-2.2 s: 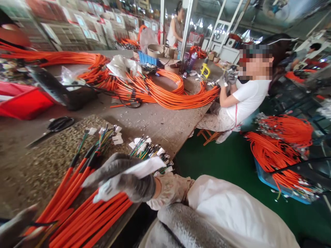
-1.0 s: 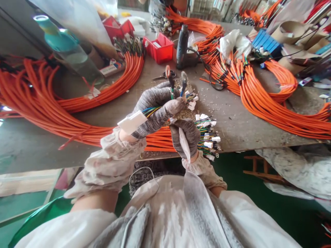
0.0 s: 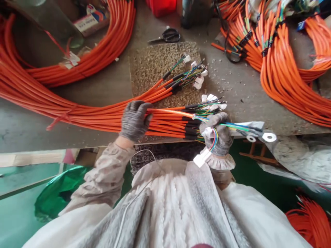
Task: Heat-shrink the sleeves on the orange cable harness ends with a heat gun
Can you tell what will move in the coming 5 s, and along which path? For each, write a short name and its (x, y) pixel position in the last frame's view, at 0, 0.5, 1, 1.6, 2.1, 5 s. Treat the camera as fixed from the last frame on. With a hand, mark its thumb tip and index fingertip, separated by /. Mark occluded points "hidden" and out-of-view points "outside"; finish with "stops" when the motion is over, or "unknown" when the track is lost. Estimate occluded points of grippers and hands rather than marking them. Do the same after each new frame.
white glue tube: (218, 118) (220, 117) (233, 118) (213, 98) (225, 111) (208, 125)
orange cable harness: (171, 112) (180, 112) (167, 104) hidden hidden hidden
orange cable harness: hidden hidden hidden (167, 90) (182, 104) (178, 114)
left hand: (158, 118)/(157, 109) (201, 118)/(201, 95) (175, 103)/(175, 101) (180, 87)/(180, 80) (183, 105)/(183, 106) (171, 115)/(168, 111)

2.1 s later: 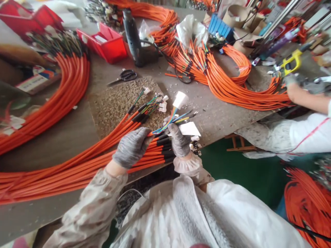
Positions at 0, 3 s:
white glue tube: (186, 129) (175, 147)
orange cable harness: (148, 135) (148, 145)
left hand: (150, 135)/(151, 134) (143, 147)/(141, 143)
right hand: (167, 122)/(165, 123) (175, 140)/(174, 142)

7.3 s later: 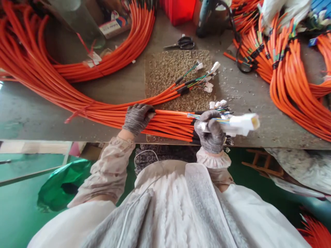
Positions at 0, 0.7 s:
white glue tube: (213, 126) (231, 116)
orange cable harness: (171, 113) (181, 107)
left hand: (155, 113)/(154, 110) (195, 107)/(199, 102)
right hand: (211, 120)/(205, 119) (225, 98)/(218, 110)

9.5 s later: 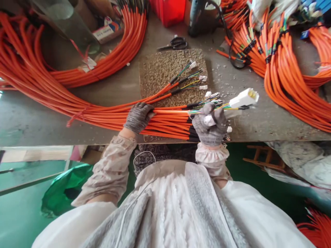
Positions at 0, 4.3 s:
white glue tube: (210, 120) (200, 117)
left hand: (155, 112)/(154, 110) (146, 108)/(147, 107)
right hand: (218, 108)/(194, 114) (196, 109)/(193, 109)

